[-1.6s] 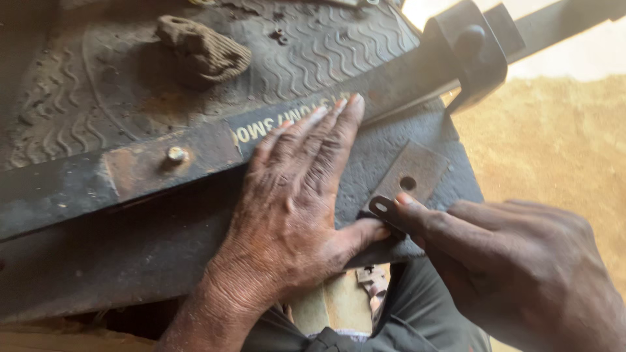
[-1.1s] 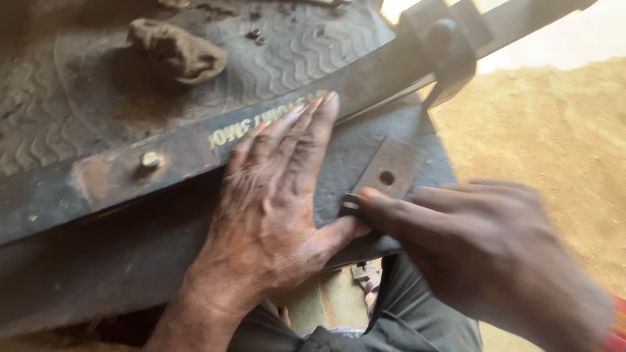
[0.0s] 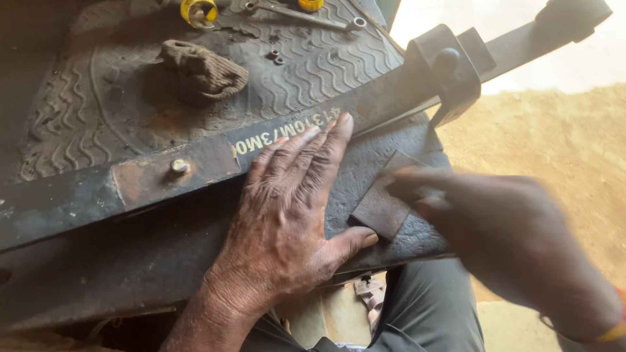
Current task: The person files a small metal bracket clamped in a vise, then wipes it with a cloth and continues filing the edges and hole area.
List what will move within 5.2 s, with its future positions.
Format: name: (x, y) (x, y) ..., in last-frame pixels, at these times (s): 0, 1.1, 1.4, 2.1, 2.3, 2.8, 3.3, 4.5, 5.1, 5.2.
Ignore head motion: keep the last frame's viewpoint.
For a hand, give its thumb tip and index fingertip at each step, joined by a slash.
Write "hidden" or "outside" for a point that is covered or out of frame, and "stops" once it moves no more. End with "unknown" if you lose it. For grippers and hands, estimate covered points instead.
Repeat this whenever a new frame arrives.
rusty rectangular metal plate with a hole: (387, 198) (383, 188) (398, 187) (397, 185) (394, 188) (391, 187) (386, 191) (389, 204) (381, 199) (383, 193)
dark hacksaw blade: (423, 195) (391, 178) (385, 208) (377, 202) (403, 149) (381, 187) (368, 200) (378, 173) (380, 147) (385, 147)
left hand: (374, 241)/(340, 118) (386, 238)/(349, 205) (388, 239)/(350, 207) (388, 240)/(350, 209) (383, 244)/(347, 212) (383, 241)/(346, 210) (383, 242)/(345, 212) (394, 250)/(347, 201) (388, 234)/(347, 197) (380, 229)/(345, 188)
right hand: (423, 216)/(389, 183) (415, 204)/(392, 191) (406, 227)/(385, 205) (401, 209)/(380, 215) (422, 174)/(406, 163) (403, 207)/(380, 191) (379, 230)/(366, 193) (394, 187)/(383, 177) (394, 174)/(384, 150) (400, 166)/(391, 149)

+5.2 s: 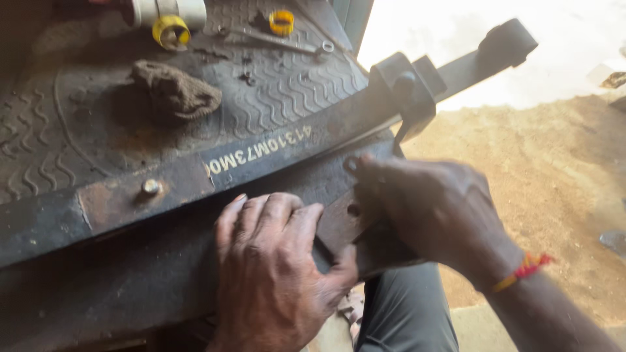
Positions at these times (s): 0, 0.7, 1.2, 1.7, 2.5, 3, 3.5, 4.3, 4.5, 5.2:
dark hacksaw blade: (354, 166) (374, 197) (397, 190) (383, 184) (372, 173) (379, 198) (380, 201) (370, 195) (376, 205) (415, 204)
left hand: (350, 245)/(317, 206) (324, 219)/(316, 175) (361, 228)/(342, 176) (361, 223)/(348, 183) (362, 224)/(351, 186) (361, 223)/(352, 186) (361, 227)/(350, 157) (348, 231)/(321, 144) (350, 232)/(325, 143) (332, 228)/(318, 153)
right hand: (368, 184)/(360, 168) (392, 213)/(376, 203) (413, 208)/(399, 183) (404, 201)/(377, 176) (397, 190)/(371, 177) (396, 209)/(374, 202) (403, 219)/(378, 202) (397, 220)/(379, 199) (397, 229)/(375, 203) (438, 220)/(430, 187)

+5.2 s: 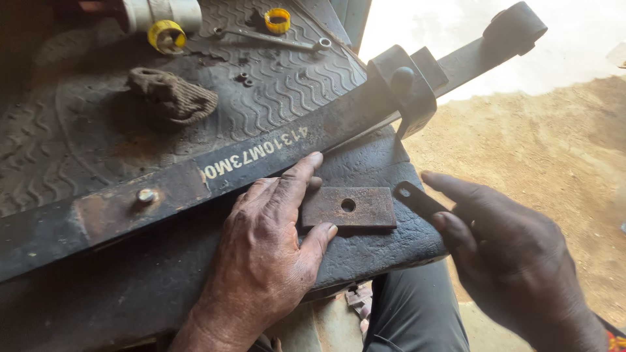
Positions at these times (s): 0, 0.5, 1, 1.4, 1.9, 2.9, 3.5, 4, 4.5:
rusty rectangular metal plate with a hole: (348, 206) (352, 209) (348, 209) (360, 223) (346, 219) (337, 223) (336, 219) (344, 217) (347, 217)
dark hacksaw blade: (419, 200) (370, 188) (361, 181) (366, 192) (347, 189) (322, 198) (336, 213) (348, 222) (348, 228)
left hand: (332, 229)/(316, 151) (338, 229)/(319, 154) (331, 228)/(314, 157) (344, 239)/(319, 152) (331, 238)/(302, 146) (328, 236)/(293, 146) (329, 238)/(293, 143) (330, 237)/(292, 140) (332, 236)/(286, 137)
right hand: (443, 217)/(434, 183) (394, 205)/(370, 187) (373, 201)/(357, 182) (377, 213)/(364, 192) (369, 213)/(354, 185) (341, 222)/(323, 189) (363, 241)/(338, 202) (375, 245)/(346, 210) (381, 253)/(350, 218)

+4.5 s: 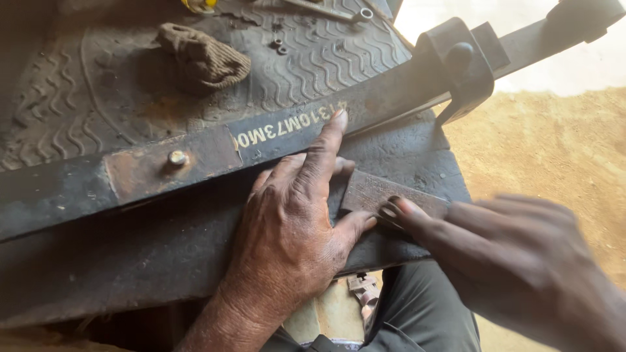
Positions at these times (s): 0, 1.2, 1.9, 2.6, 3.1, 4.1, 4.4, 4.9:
rusty rectangular metal plate with a hole: (391, 200) (388, 196) (386, 202) (378, 213) (377, 207) (374, 208) (384, 206) (378, 210)
dark hacksaw blade: (390, 212) (385, 201) (384, 187) (353, 171) (360, 165) (354, 171) (372, 186) (358, 192)
left hand: (371, 219)/(334, 109) (345, 210)/(325, 107) (353, 212)/(319, 102) (348, 222)/(316, 119) (348, 220)/(314, 117) (346, 218)/(314, 108) (350, 215)/(322, 104) (345, 218)/(319, 110)
right hand: (423, 242)/(396, 201) (419, 227)/(398, 200) (423, 212)/(389, 175) (385, 202)/(363, 162) (381, 194)/(365, 154) (381, 204)/(361, 162) (400, 217)/(384, 178) (381, 222)/(362, 186)

